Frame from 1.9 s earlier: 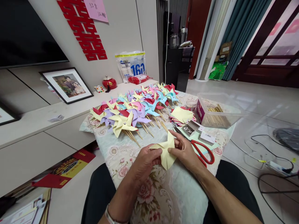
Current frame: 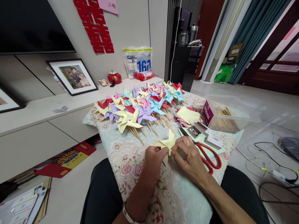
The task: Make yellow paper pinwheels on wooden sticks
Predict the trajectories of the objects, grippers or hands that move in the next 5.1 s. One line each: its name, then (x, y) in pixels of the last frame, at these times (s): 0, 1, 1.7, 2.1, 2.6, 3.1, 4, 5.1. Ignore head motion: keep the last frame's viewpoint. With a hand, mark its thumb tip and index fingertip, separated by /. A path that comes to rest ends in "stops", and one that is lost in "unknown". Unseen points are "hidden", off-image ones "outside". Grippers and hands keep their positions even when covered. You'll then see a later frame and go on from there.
yellow paper pinwheel: (168, 146) (168, 147) (168, 146) (165, 144) (164, 140) (175, 132) stops
left hand: (169, 151)/(168, 153) (171, 150)/(170, 154) (169, 148)/(170, 152) (166, 144)/(166, 143) (165, 140)/(165, 141) (176, 132)/(178, 133) (173, 131)/(175, 132) (177, 132)/(178, 131)
right hand: (175, 150)/(174, 155) (174, 148)/(176, 155) (178, 145)/(177, 149) (202, 127)/(200, 132) (197, 131)/(193, 134) (197, 131)/(194, 135) (189, 130)/(192, 131) (180, 128)/(181, 131)

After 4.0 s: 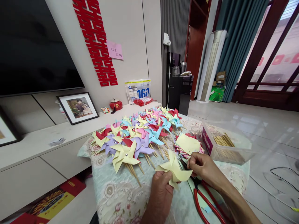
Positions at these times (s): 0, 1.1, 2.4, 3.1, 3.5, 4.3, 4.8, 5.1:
yellow paper pinwheel: (174, 170) (176, 171) (175, 172) (167, 167) stops
left hand: (172, 171)/(175, 172) (176, 173)/(177, 170) (174, 172)/(176, 171) (169, 168)/(169, 166) (171, 170)/(173, 165) (172, 171)/(173, 165) (171, 171)/(170, 174) (171, 172)/(170, 175)
right hand: (190, 166)/(194, 168) (181, 163)/(182, 167) (180, 164)/(182, 169) (187, 162)/(191, 166) (177, 170)/(177, 179) (172, 169)/(172, 175) stops

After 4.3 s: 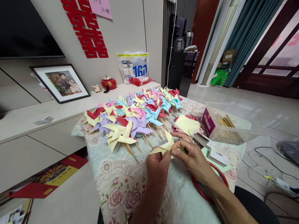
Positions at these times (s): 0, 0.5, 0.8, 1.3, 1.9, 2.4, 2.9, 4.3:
left hand: (171, 150)/(172, 145) (170, 151)/(168, 153) (169, 151)/(168, 154) (170, 151)/(170, 150) (169, 151)/(166, 152) (170, 152)/(165, 155) (170, 152)/(165, 154) (173, 150)/(171, 147)
right hand: (171, 149)/(171, 154) (171, 148)/(172, 155) (171, 149)/(172, 155) (170, 149)/(172, 132) (170, 149)/(173, 130) (170, 149)/(172, 132) (170, 148)/(170, 135) (172, 146)/(169, 135)

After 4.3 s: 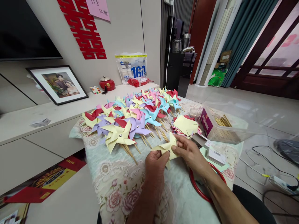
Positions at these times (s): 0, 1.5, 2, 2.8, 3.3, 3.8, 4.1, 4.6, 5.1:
yellow paper pinwheel: (169, 149) (169, 150) (170, 150) (167, 147) (167, 148) (178, 151) (181, 152) (189, 165) (175, 181)
wooden stick: hidden hidden hidden (204, 129) (171, 160) (170, 160) (169, 160) (167, 160) (170, 160)
left hand: (172, 151)/(170, 147) (171, 150)/(172, 146) (171, 151)/(173, 148) (169, 148)/(170, 143) (167, 149)/(166, 143) (176, 155)/(173, 154) (176, 157)/(177, 157) (167, 155)/(170, 154) (162, 155)/(163, 156)
right hand: (171, 146)/(168, 136) (204, 112)/(203, 111) (203, 116)/(202, 116) (207, 125)/(207, 127) (176, 166)/(180, 169) (176, 156)/(177, 154) (178, 156)/(180, 157) (187, 167)/(192, 165) (173, 190)/(178, 184)

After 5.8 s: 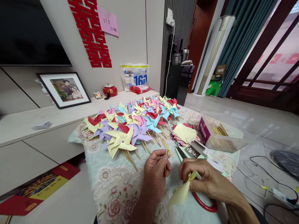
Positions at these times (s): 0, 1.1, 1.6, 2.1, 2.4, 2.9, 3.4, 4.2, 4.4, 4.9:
yellow paper pinwheel: (184, 189) (182, 174) (180, 174) (180, 173) (180, 173) (180, 171) (181, 169) (173, 159) (171, 157) (166, 154)
silver thumbtack: hidden hidden hidden hidden hidden hidden hidden (173, 159) (171, 157) (166, 154)
left hand: (170, 154)/(167, 154) (180, 165)/(179, 165) (178, 164)/(178, 165) (178, 164)/(178, 166) (176, 164)/(177, 165) (175, 163)/(177, 165) (176, 165)/(180, 166) (176, 159)/(175, 163) (173, 157)/(172, 161) (168, 155)/(169, 157)
right hand: (181, 185)/(186, 188) (187, 166)/(184, 171) (186, 166)/(184, 172) (184, 166)/(180, 162) (185, 164)/(179, 163) (182, 161)/(179, 161) (184, 160)/(181, 163) (183, 153)/(179, 147) (182, 153)/(178, 149) (179, 154)/(174, 150)

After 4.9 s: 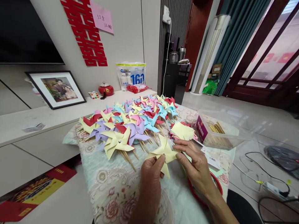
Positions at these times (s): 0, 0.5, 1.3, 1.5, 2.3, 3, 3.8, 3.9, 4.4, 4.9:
yellow paper pinwheel: (164, 154) (165, 154) (162, 154) (159, 162) (161, 199) outside outside outside outside outside
wooden stick: hidden hidden hidden (162, 194) outside outside outside outside hidden hidden
silver thumbtack: (164, 154) (165, 154) (162, 153) (159, 162) (161, 199) hidden hidden hidden hidden hidden
left hand: (166, 154)/(167, 156) (167, 154)/(166, 154) (164, 154)/(165, 153) (160, 162)/(165, 160) (128, 219)/(143, 201) outside outside outside outside unknown
right hand: (177, 153)/(172, 149) (174, 156)/(169, 152) (187, 155)/(185, 143) (179, 175)/(174, 173) outside outside outside outside outside outside

